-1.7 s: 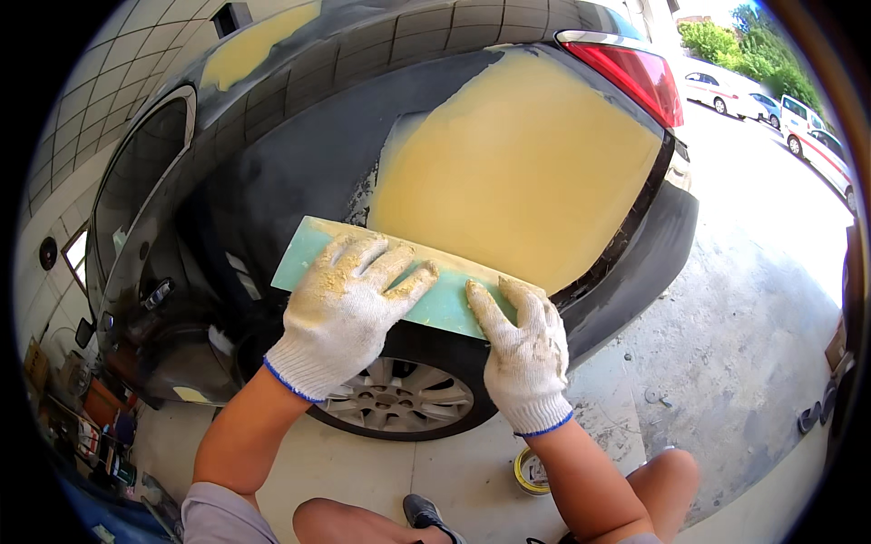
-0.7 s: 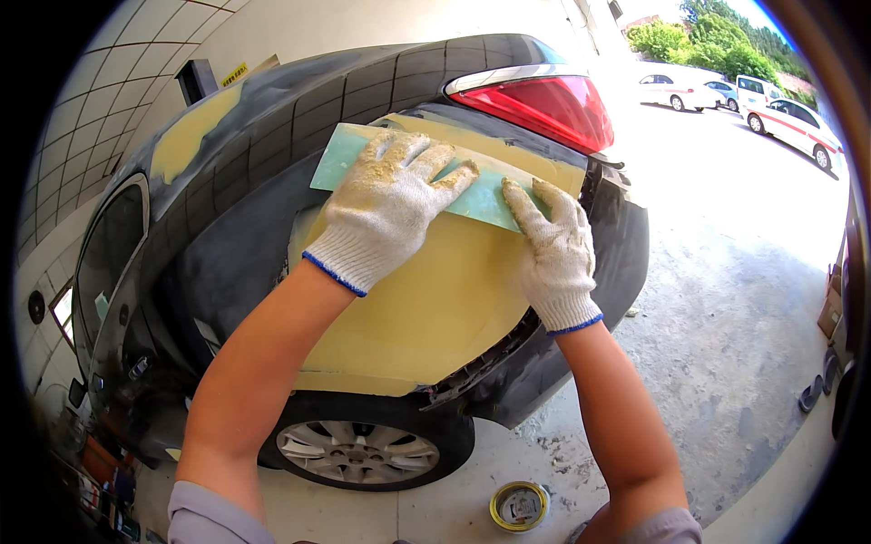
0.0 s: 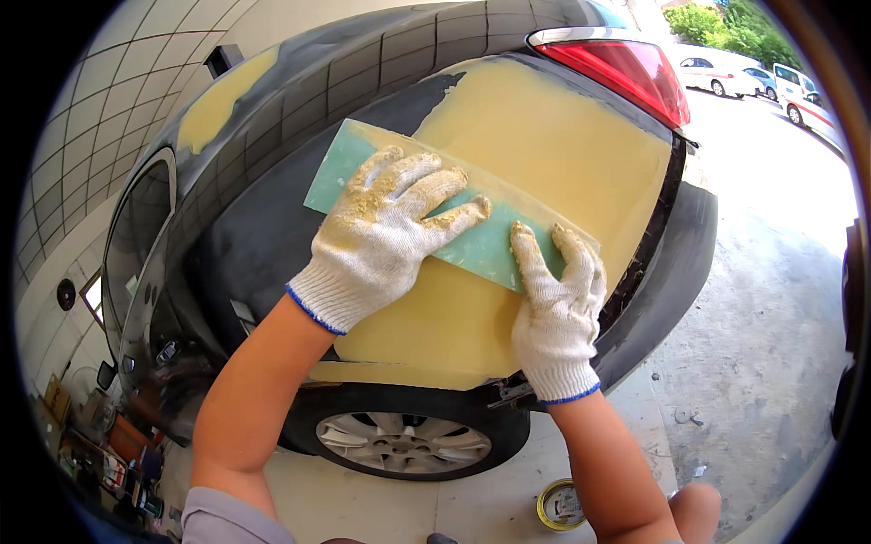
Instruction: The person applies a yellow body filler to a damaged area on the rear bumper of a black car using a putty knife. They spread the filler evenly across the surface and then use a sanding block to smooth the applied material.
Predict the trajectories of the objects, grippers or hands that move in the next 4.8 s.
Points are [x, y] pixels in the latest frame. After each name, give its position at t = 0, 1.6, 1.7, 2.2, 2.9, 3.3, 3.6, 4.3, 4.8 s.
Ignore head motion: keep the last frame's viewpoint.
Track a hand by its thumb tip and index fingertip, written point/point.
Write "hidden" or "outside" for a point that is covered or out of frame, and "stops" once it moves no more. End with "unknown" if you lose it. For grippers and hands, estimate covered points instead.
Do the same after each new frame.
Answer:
wide green filler spreader: [453, 212] [271, 469] [273, 468] [273, 469] [355, 507] [401, 496] [406, 477] [389, 473] [410, 494]
broad yellow filler-coated scraper: hidden [311, 381] [311, 381] [322, 372] [411, 521] [433, 541] outside outside outside
metal putty knife with handle: hidden hidden hidden hidden [466, 484] [447, 523] [475, 530] [505, 540] [542, 459]
left hand: [427, 228]/[475, 208] [294, 491]/[285, 468] [295, 488]/[287, 466] [294, 487]/[284, 472] [346, 502]/[366, 493] [399, 493]/[409, 496] [416, 481]/[424, 479] [421, 477]/[423, 468] [464, 517]/[464, 500]
right hand: [541, 290]/[518, 235] [396, 442]/[394, 434] [359, 392]/[364, 397] [366, 364]/[363, 376] [458, 541]/[458, 543] outside outside outside/[507, 539] [557, 466]/[551, 466]

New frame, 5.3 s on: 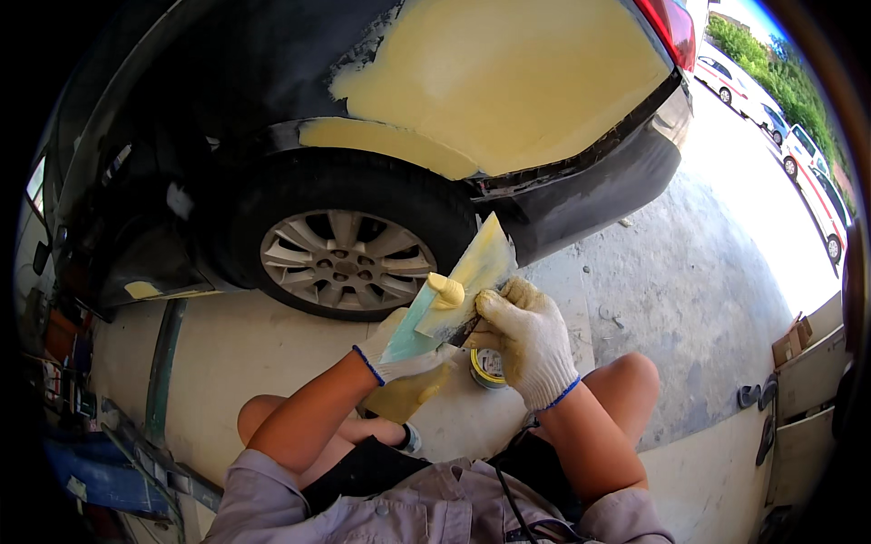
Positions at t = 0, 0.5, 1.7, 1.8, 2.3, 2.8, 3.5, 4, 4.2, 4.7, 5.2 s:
wide green filler spreader: [414, 324] [380, 288] [395, 273] [379, 267] [398, 288] [384, 273] [423, 308] [439, 304] [430, 303] [440, 285] [440, 285]
broad yellow filler-coated scraper: [406, 392] [374, 376] [392, 382] [391, 380] [399, 389] [394, 380] [400, 375] [422, 360] [421, 357] [416, 330] [432, 275]
metal putty knife with handle: [470, 276] [539, 295] [458, 202] [513, 227] [469, 256] [516, 286] [544, 291] [555, 337] [556, 333] [576, 306] [574, 224]
left hand: [456, 338]/[463, 299] [416, 323]/[416, 299] [425, 319]/[423, 307] [421, 312]/[418, 307] [439, 330]/[437, 307] [426, 317]/[425, 308] [423, 337]/[416, 331] [433, 329]/[423, 328] [429, 326]/[419, 323] [398, 312]/[404, 309] [392, 233]/[413, 222]
right hand: [488, 293]/[478, 284] [553, 278]/[534, 276] [498, 187]/[465, 176] [534, 218]/[515, 205] [494, 259]/[487, 250] [532, 288]/[526, 283] [561, 287]/[543, 277] [571, 326]/[560, 317] [576, 327]/[565, 318] [585, 317]/[581, 297] [580, 251]/[586, 213]

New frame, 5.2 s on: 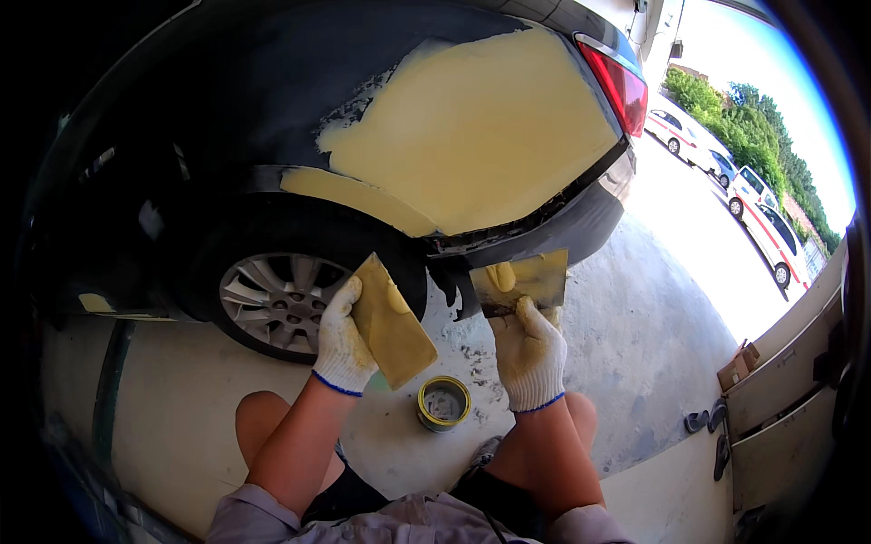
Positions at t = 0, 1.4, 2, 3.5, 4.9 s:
broad yellow filler-coated scraper: [391, 324] [381, 346] [383, 353] [368, 353] [345, 352]
metal putty knife with handle: [520, 280] [601, 196] [609, 137] [470, 287] [392, 238]
left hand: [353, 282]/[373, 274] [352, 290]/[373, 302] [358, 298]/[379, 308] [340, 294]/[369, 294] [317, 297]/[341, 297]
right hand: [525, 304]/[530, 270] [598, 206]/[603, 190] [609, 149]/[614, 136] [488, 293]/[484, 267] [408, 270]/[405, 234]

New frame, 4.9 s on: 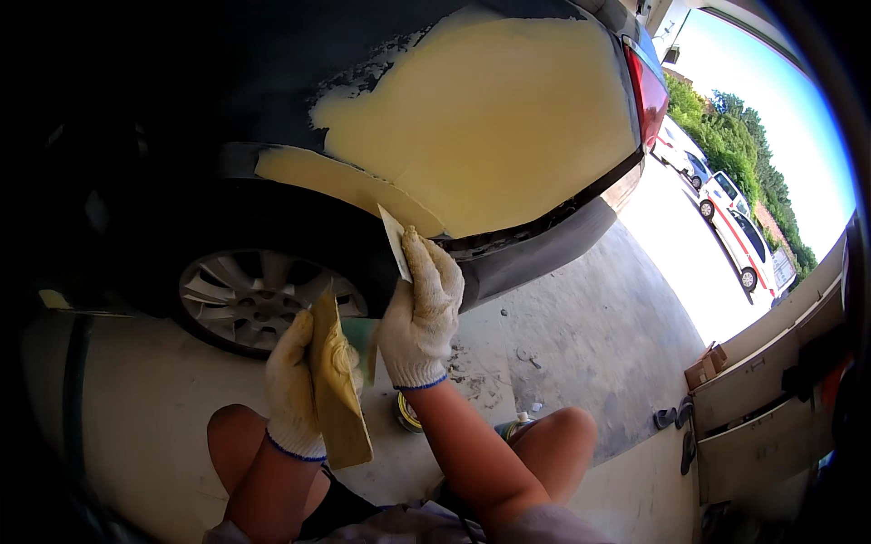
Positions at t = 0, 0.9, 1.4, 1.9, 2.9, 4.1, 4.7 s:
broad yellow filler-coated scraper: [339, 381] [336, 352] [240, 302] [210, 279] [447, 340] [477, 390] [478, 390]
metal putty knife with handle: [395, 242] [448, 347] [288, 360] [378, 305] [370, 278] [428, 245] [413, 247]
left hand: [301, 313]/[332, 315] [292, 308]/[327, 296] [215, 303]/[238, 287] [168, 245]/[194, 225] [467, 323]/[453, 306] [481, 375]/[484, 337] [482, 372]/[479, 346]
right hand: [411, 281]/[413, 240] [465, 359]/[459, 325] [322, 392]/[278, 372] [371, 322]/[383, 302] [368, 302]/[385, 276] [413, 278]/[435, 246] [405, 276]/[425, 245]

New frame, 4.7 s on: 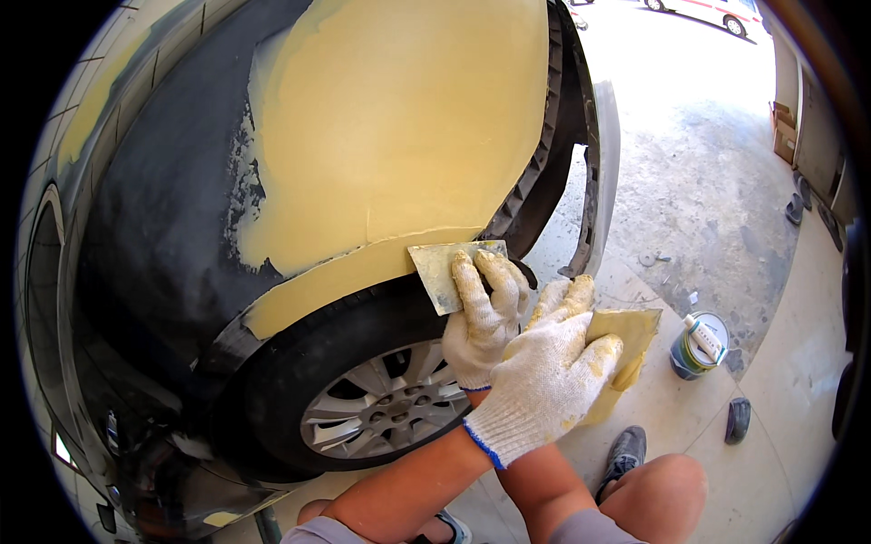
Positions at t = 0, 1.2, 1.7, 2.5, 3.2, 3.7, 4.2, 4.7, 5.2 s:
broad yellow filler-coated scraper: [616, 359] [612, 361] [614, 362] [609, 360] [530, 347] [309, 394] [301, 413] [299, 403] [299, 405]
metal putty knife with handle: [452, 272] [410, 272] [451, 264] [428, 292] [412, 350] [398, 401] [420, 338] [408, 264] [386, 298]
left hand: [606, 340]/[587, 311] [602, 339]/[590, 312] [604, 339]/[591, 321] [601, 338]/[593, 326] [497, 321]/[499, 285] [279, 394]/[297, 370] [271, 408]/[279, 389] stops
right hand: [471, 302]/[457, 263] [436, 301]/[412, 267] [465, 295]/[450, 261] [443, 315]/[425, 290] [476, 365]/[476, 338] [426, 418]/[387, 407] [443, 363]/[416, 336] [432, 294]/[405, 263] [412, 313]/[379, 285]

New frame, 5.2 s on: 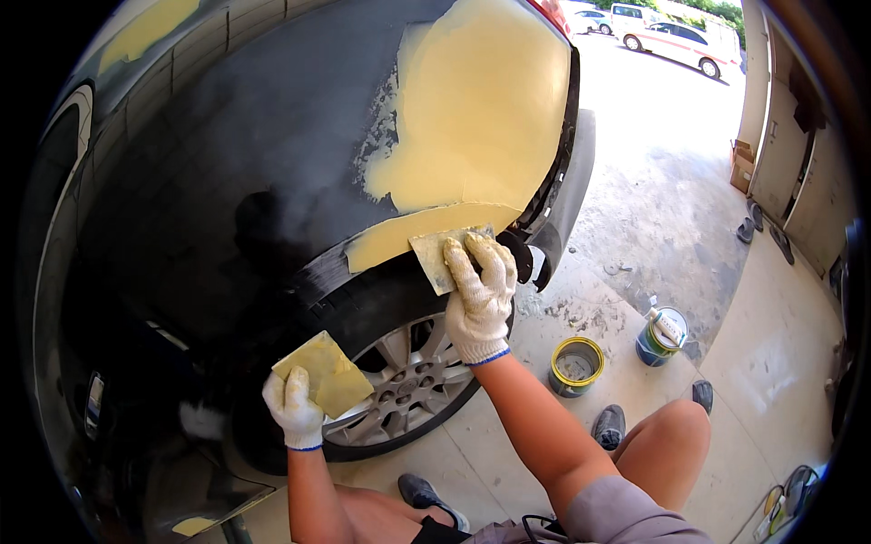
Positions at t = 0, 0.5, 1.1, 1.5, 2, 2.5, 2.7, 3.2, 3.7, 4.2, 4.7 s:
broad yellow filler-coated scraper: [324, 374] [324, 377] [328, 374] [318, 374] [394, 393] [388, 354] [387, 359] [339, 357] [339, 351] [343, 356] [341, 362]
metal putty knife with handle: [446, 257] [418, 267] [378, 253] [359, 272] [418, 401] [496, 346] [459, 363] [476, 322] [522, 259] [522, 238] [506, 220]
left hand: [296, 371]/[304, 351] [297, 373]/[305, 355] [300, 372]/[308, 355] [279, 368]/[287, 345] [369, 362]/[398, 345] [360, 365]/[367, 349] [365, 369]/[370, 350] [310, 359]/[316, 340] [316, 349]/[323, 333] [325, 356]/[332, 343] [318, 360]/[328, 345]
right hand: [462, 274]/[448, 242] [432, 288]/[413, 257] [401, 284]/[374, 255] [389, 301]/[359, 277] [425, 418]/[413, 394] [501, 362]/[500, 343] [482, 381]/[467, 357] [484, 338]/[480, 317] [531, 263]/[522, 248] [524, 242]/[521, 229] [492, 244]/[507, 215]

